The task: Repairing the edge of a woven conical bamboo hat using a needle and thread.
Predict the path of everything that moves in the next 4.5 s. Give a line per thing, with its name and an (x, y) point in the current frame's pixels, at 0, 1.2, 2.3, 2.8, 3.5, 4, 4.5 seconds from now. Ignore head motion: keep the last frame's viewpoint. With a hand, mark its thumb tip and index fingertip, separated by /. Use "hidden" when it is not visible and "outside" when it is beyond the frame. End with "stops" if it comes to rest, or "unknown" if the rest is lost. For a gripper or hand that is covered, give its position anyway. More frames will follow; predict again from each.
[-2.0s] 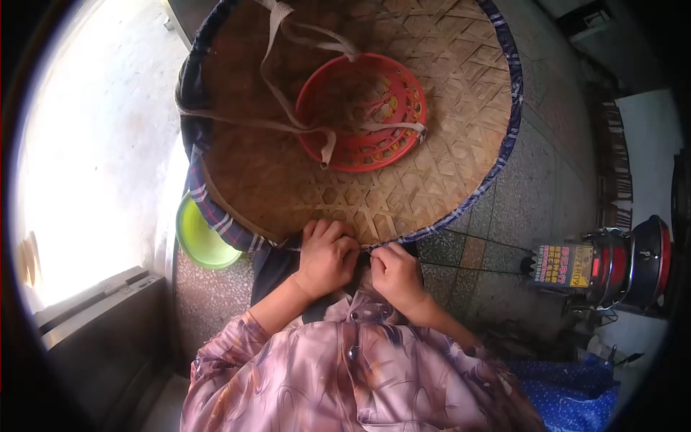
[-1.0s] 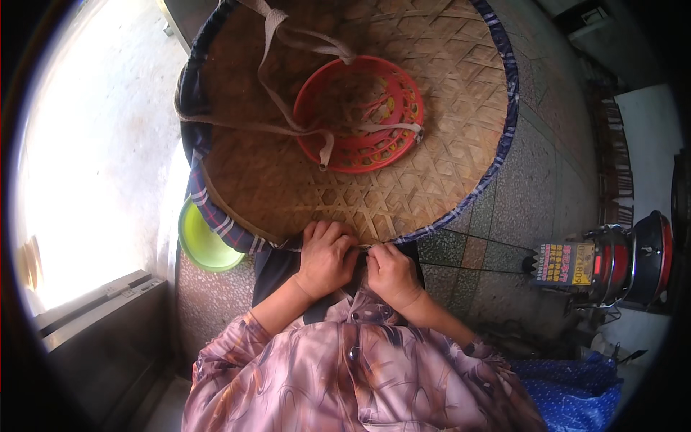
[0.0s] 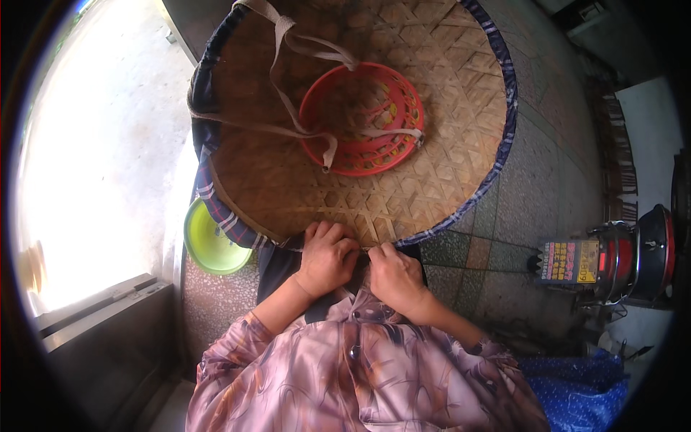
woven conical bamboo hat with plaid trim: (357, 121) (338, 124) (348, 117) (350, 114) (346, 117) stops
sewing needle with thread: (366, 249) hidden (361, 222) (416, 241) (499, 267) (389, 256) (387, 306)
left hand: (353, 255)/(354, 249) (357, 264)/(367, 256) (365, 262)/(360, 257) (361, 253)/(355, 253) unknown
right hand: (374, 265)/(374, 259) (379, 252)/(383, 248) (364, 205)/(364, 208) unknown

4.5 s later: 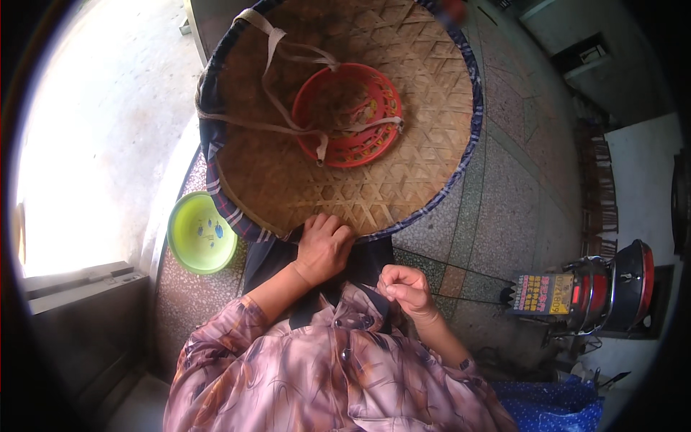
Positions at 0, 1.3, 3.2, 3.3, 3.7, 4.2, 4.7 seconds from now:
sewing needle with thread: (377, 287) (413, 340) hidden hidden (426, 235) (373, 219) (369, 226)
left hand: (351, 242)/(349, 237) (340, 250)/(364, 240) stops
right hand: (387, 289)/(386, 289) (418, 345)/(419, 340) unknown

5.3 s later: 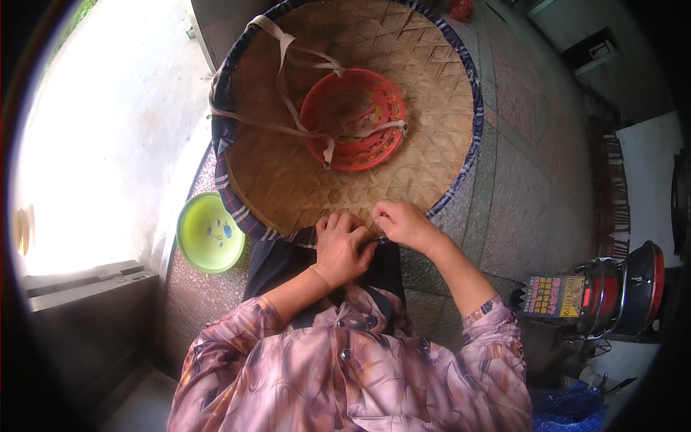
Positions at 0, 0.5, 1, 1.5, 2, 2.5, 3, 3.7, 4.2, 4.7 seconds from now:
sewing needle with thread: (374, 221) (369, 220) (377, 215) (469, 232) hidden hidden hidden hidden hidden hidden
left hand: (372, 248)/(369, 239) (363, 255)/(361, 249) (355, 253)/(360, 247) (357, 248)/(360, 245) (352, 246)/(357, 239) (319, 285)/(330, 278) (282, 235)/(286, 220) (286, 226)/(292, 218) (331, 263)/(341, 242) (333, 259)/(340, 239)
right hand: (378, 217)/(378, 217) (373, 221)/(372, 218) (377, 208)/(377, 212) (456, 246)/(457, 244) (369, 243)/(367, 234) (361, 247)/(359, 233) (355, 253)/(357, 238) (361, 255)/(360, 245) (370, 250)/(368, 240) (366, 248)/(361, 238)

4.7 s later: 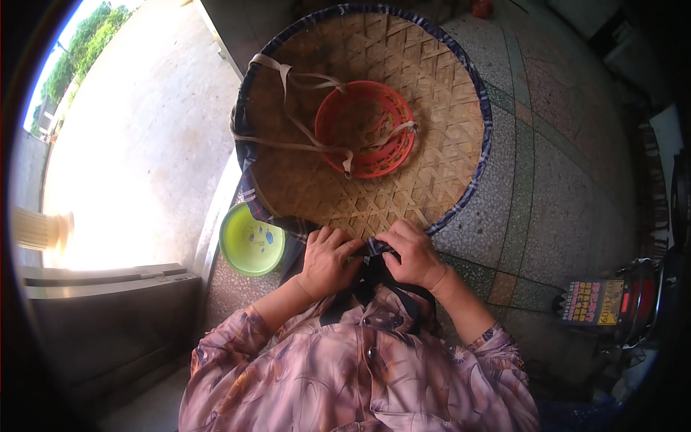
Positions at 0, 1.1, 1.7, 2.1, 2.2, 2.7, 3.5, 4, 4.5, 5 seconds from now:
left hand: (358, 262)/(363, 242) (360, 258)/(361, 252) (376, 264)/(384, 253) (374, 256)/(378, 244) (375, 256)/(378, 244) (374, 257)/(376, 245) (374, 257)/(375, 250) (370, 252)/(370, 245) (381, 256)/(379, 245) unknown
right hand: (389, 250)/(384, 241) (389, 249)/(392, 249) (396, 239)/(396, 234) (403, 247)/(397, 240) (403, 249)/(397, 243) (398, 247)/(397, 245) (395, 249)/(398, 248) (390, 245)/(393, 243) (396, 248)/(393, 237) (397, 249)/(395, 245)

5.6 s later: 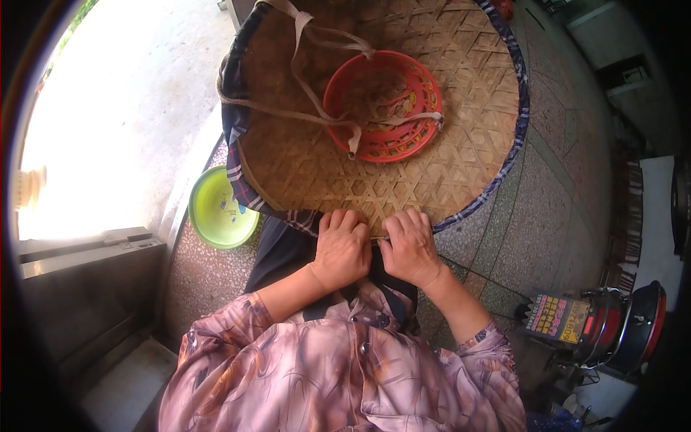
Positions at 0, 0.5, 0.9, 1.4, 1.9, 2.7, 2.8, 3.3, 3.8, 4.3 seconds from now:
sewing needle with thread: hidden (422, 242) (415, 245) (410, 256) (395, 255) (396, 249) stops
left hand: (366, 244)/(365, 237) (367, 250)/(375, 241) (379, 246)/(376, 240) (378, 245)/(380, 236) stops
right hand: (384, 242)/(387, 231) (431, 238)/(428, 238) (418, 248)/(418, 242) (411, 259)/(414, 246) (401, 260)/(399, 255) (402, 255)/(401, 250) stops

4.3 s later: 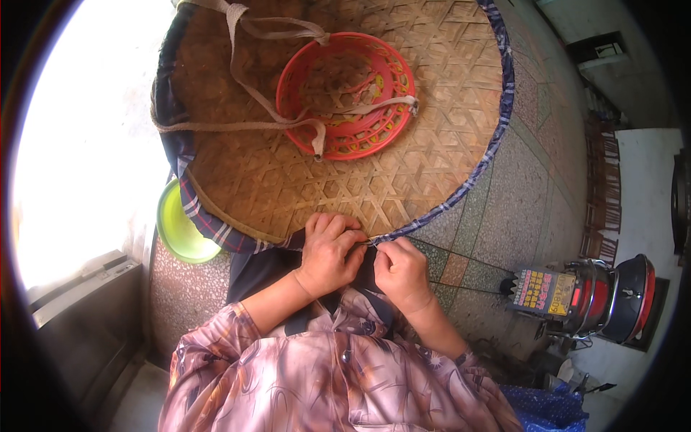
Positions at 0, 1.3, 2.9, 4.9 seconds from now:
woven conical bamboo hat with plaid trim: (339, 105) (338, 103) (362, 88) (345, 91)
right hand: (382, 250)/(380, 249) (382, 253)/(382, 252) (372, 225)/(377, 223) unknown

